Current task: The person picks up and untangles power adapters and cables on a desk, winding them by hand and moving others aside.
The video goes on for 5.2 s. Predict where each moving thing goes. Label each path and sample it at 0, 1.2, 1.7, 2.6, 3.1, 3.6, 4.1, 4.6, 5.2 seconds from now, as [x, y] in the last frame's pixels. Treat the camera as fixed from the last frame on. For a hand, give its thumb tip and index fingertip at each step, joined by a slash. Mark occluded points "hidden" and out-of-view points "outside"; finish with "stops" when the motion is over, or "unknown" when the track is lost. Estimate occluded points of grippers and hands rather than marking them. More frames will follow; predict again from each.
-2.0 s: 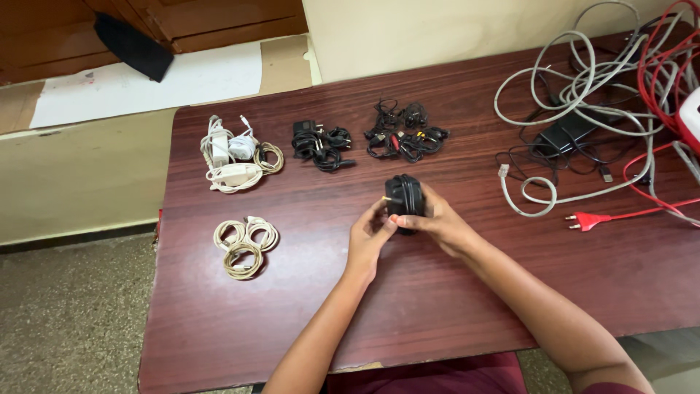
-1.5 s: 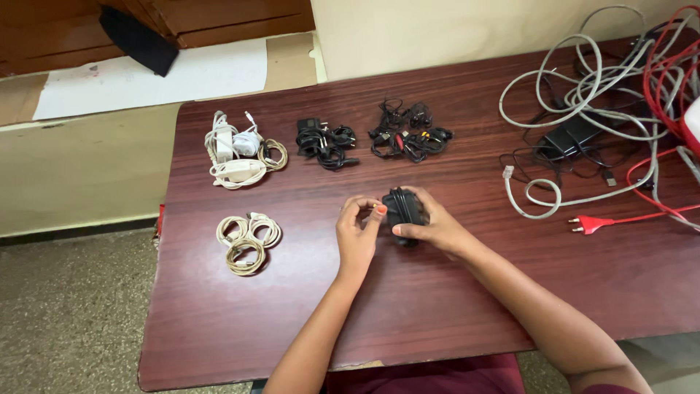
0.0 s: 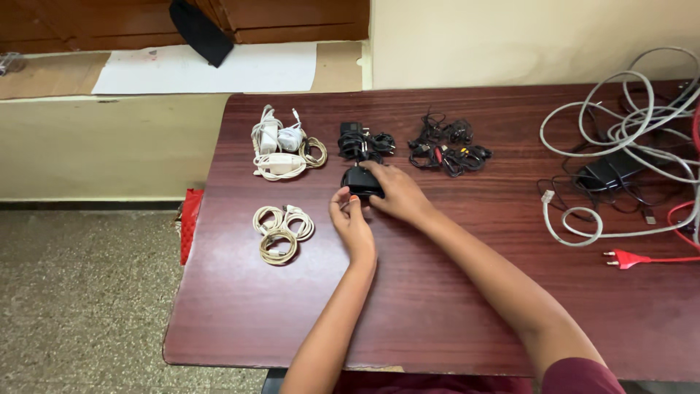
black power adapter with wound cord: [362, 182] [372, 165] [372, 165] [376, 165] [385, 161] [388, 161] [380, 159] stops
black cable bundle with red and yellow plugs: [448, 147] [453, 144] [454, 147] [477, 147] [479, 144] stops
black charger and plug bundle: [364, 141] [364, 141] [364, 141] [367, 132] [376, 125] stops
left hand: [355, 198]/[348, 191] [359, 191]/[335, 171] [364, 195]/[348, 174] [366, 143]/[347, 129] [379, 144]/[363, 125] [382, 144]/[363, 124] [423, 180]/[418, 158] [439, 218]/[437, 197] [436, 228]/[443, 212]
right hand: [371, 199]/[363, 163] [417, 149]/[419, 130] [411, 152]/[421, 133] [437, 146]/[448, 128] [437, 145]/[448, 127] [437, 144]/[446, 127] [446, 147]/[454, 126] [455, 209]/[456, 192] [525, 193]/[528, 179]

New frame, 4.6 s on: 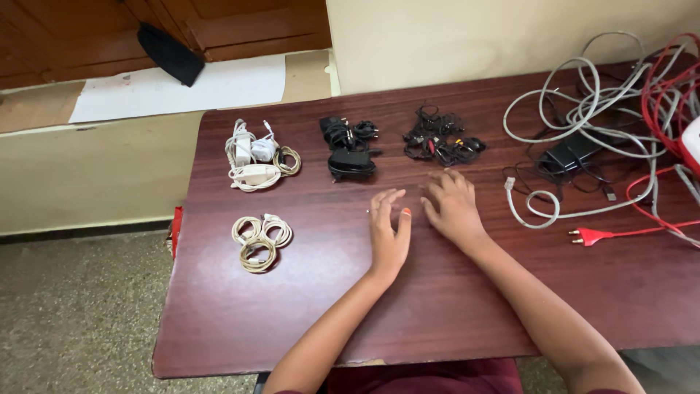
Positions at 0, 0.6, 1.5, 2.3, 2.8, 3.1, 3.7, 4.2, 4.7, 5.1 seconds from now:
short black USB cable: [608, 189] [608, 189] [608, 189] outside [632, 193] stops
small black connector piece: hidden hidden [541, 131] [541, 131] [541, 131] [536, 125] [517, 103] [390, 173] [378, 167] [379, 164]
left hand: [406, 212]/[402, 192] [405, 222]/[409, 205] [412, 229]/[419, 214] [417, 232]/[425, 218] [419, 233]/[427, 220] [415, 236]/[424, 220] [418, 237]/[426, 220] [416, 232]/[420, 215] stops
right hand: [424, 202]/[424, 186] [489, 180]/[491, 166] [548, 147]/[556, 145] outside/[699, 116] [598, 130]/[603, 121] [533, 136]/[527, 131] [515, 107]/[521, 101] [386, 168]/[388, 159] [383, 174]/[382, 159] [378, 178]/[380, 157]

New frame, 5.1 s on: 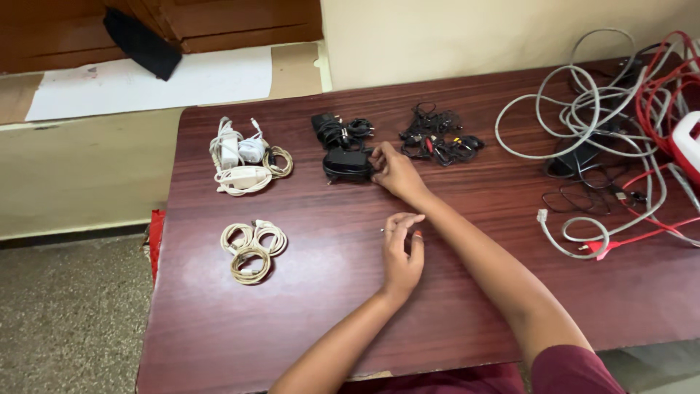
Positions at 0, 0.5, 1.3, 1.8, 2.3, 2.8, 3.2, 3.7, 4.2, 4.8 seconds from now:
short black USB cable: [627, 196] [627, 196] [615, 186] [613, 189] outside [630, 179] [618, 190] outside [445, 202] [392, 233]
left hand: [416, 234]/[421, 218] [413, 230]/[417, 212] [424, 236]/[429, 220] [474, 237]/[482, 220] [464, 236]/[472, 220] [464, 238]/[472, 222] [462, 239]/[471, 225] [464, 240]/[474, 227] [440, 222]/[437, 208] [396, 218]/[403, 212]
right hand: [374, 179]/[376, 157] [408, 164]/[410, 147] [610, 190]/[619, 168] [612, 195]/[603, 177] outside [617, 185]/[669, 154] [610, 193]/[634, 176] outside [461, 189]/[471, 182] [413, 247]/[406, 241]

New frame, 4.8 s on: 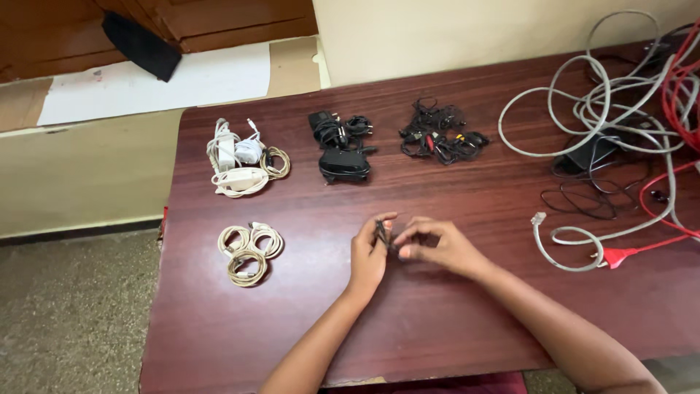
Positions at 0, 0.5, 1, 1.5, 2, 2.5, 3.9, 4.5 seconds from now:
short black USB cable: [386, 238] [381, 255] [412, 194] [414, 171] [412, 221] [422, 225] [383, 246] [404, 232]
left hand: [389, 223]/[396, 216] [386, 227]/[389, 214] [379, 220]/[380, 216] [382, 222]/[386, 221] [397, 234]/[401, 231] [404, 237]/[412, 232] [372, 218]/[374, 209] [405, 236]/[410, 229]
right hand: [405, 253]/[399, 246] [391, 292]/[396, 276] [463, 193]/[464, 194] [454, 191]/[461, 186] [419, 231]/[416, 201] [431, 208]/[427, 211] [405, 272]/[392, 256] [421, 238]/[418, 229]

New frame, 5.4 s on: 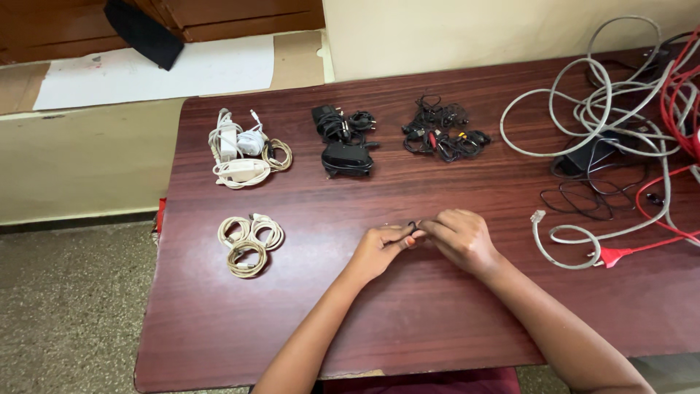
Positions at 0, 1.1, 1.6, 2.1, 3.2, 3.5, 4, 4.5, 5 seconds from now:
short black USB cable: [413, 229] [385, 215] [382, 219] [408, 223] [416, 225] [409, 222] [415, 233] stops
left hand: [414, 240]/[421, 227] [376, 212]/[382, 203] [376, 208]/[379, 198] [403, 225]/[407, 217] [411, 238]/[418, 233] [404, 230]/[410, 234] [413, 241]/[422, 250] [406, 237]/[409, 251] [412, 236]/[406, 240]
right hand: [425, 238]/[422, 225] [406, 239]/[401, 223] [409, 253]/[392, 234] [413, 236]/[412, 224] [422, 216]/[419, 211] [414, 233]/[414, 210] [434, 242]/[440, 216] [425, 239]/[407, 218] [427, 230]/[421, 214]

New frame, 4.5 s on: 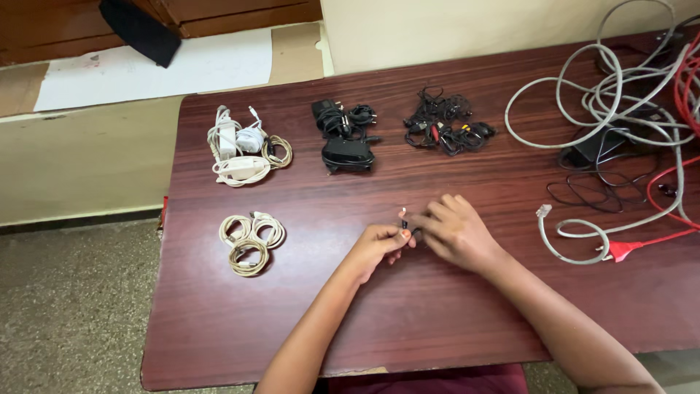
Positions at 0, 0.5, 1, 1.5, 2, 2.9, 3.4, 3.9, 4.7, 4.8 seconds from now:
left hand: [406, 233]/[410, 247] [412, 232]/[406, 236] [408, 230]/[402, 239] [403, 221]/[404, 223] [403, 226]/[409, 220] [404, 226]/[406, 218] stops
right hand: [425, 235]/[407, 214] [428, 226]/[421, 209] [423, 227]/[434, 211] [430, 226]/[435, 206] [420, 221]/[420, 212] [421, 223]/[421, 214] [418, 227]/[410, 213] [418, 223]/[411, 214] stops

